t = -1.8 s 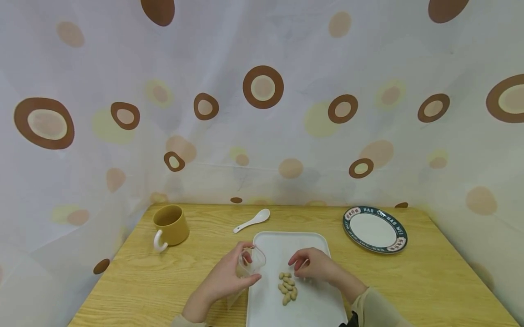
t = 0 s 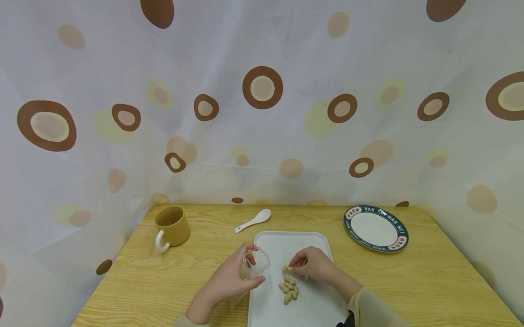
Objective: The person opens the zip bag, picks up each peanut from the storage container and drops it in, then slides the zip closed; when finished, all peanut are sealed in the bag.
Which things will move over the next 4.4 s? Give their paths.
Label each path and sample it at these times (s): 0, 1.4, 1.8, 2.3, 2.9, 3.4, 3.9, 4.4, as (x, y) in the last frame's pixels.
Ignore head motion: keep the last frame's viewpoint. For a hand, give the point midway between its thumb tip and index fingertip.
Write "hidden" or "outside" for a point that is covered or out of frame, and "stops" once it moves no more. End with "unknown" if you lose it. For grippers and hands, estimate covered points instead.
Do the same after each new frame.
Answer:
peanut in shell: (287, 270) (267, 261) (266, 261) hidden hidden hidden hidden hidden
peanut in shell: (290, 281) (290, 281) (290, 281) (290, 281) (290, 278) (292, 268) (281, 252) (268, 251)
right hand: (296, 266) (278, 251) (281, 253) (291, 270) (294, 274) (296, 264) (286, 250) (275, 248)

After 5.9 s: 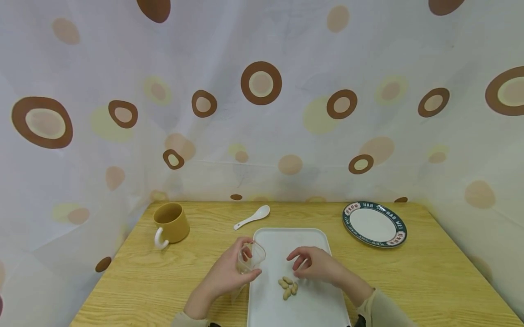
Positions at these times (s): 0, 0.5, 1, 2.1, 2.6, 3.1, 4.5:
peanut in shell: (294, 288) (294, 288) (294, 289) (293, 263) (270, 246) hidden hidden
right hand: (296, 263) (298, 274) (296, 277) (298, 255) (278, 240) (278, 242) (291, 268)

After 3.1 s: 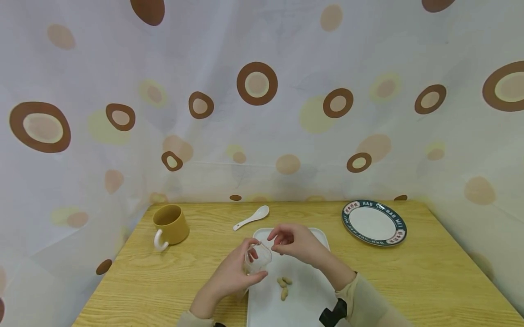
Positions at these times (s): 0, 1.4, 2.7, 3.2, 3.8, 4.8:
peanut in shell: (287, 281) (287, 281) (285, 264) (282, 248) (268, 248) hidden
right hand: (276, 242) (290, 268) (289, 260) (287, 245) (273, 244) (285, 253)

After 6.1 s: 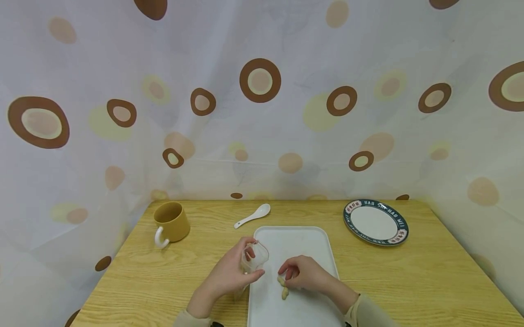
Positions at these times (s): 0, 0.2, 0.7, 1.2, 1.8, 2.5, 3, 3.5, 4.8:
peanut in shell: (282, 282) (282, 282) (282, 279) (285, 260) (279, 249) (262, 250) hidden hidden hidden
right hand: (286, 275) (285, 275) (287, 274) (290, 256) (283, 245) (268, 247) (274, 246) (283, 258) (289, 282)

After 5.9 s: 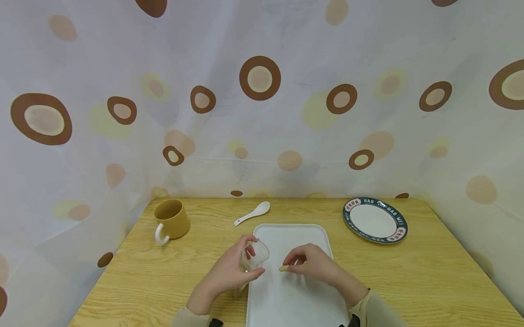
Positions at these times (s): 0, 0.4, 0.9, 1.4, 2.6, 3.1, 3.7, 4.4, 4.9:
clear zip bag: (250, 264) (252, 264) (256, 264) (257, 264) (260, 259) (261, 255) (270, 254) (281, 254) (283, 256)
peanut in shell: (284, 268) (284, 252) (277, 245) (266, 258) hidden hidden hidden hidden hidden
left hand: (268, 252) (270, 251) (273, 251) (274, 250) (276, 241) (276, 238) (266, 229) (270, 233) (276, 239)
right hand: (290, 264) (290, 248) (285, 242) (276, 242) (273, 256) (280, 247) (293, 234) (304, 229) (303, 230)

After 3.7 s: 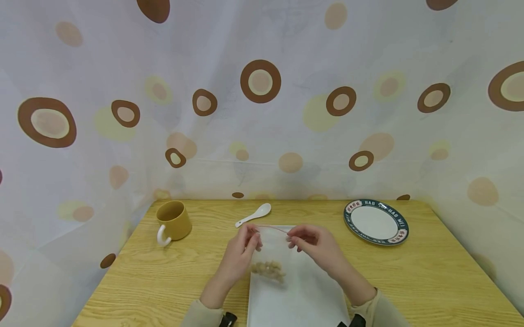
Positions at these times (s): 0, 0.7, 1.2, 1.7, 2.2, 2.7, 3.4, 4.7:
clear zip bag: (271, 254) (282, 254) (284, 257) (288, 258) (285, 253) stops
left hand: (267, 230) (270, 234) (277, 240) (281, 242) (282, 242) (287, 246) (288, 244) (277, 238)
right hand: (294, 234) (305, 229) (303, 231) (302, 231) (299, 233) (294, 242) (293, 244) (305, 238)

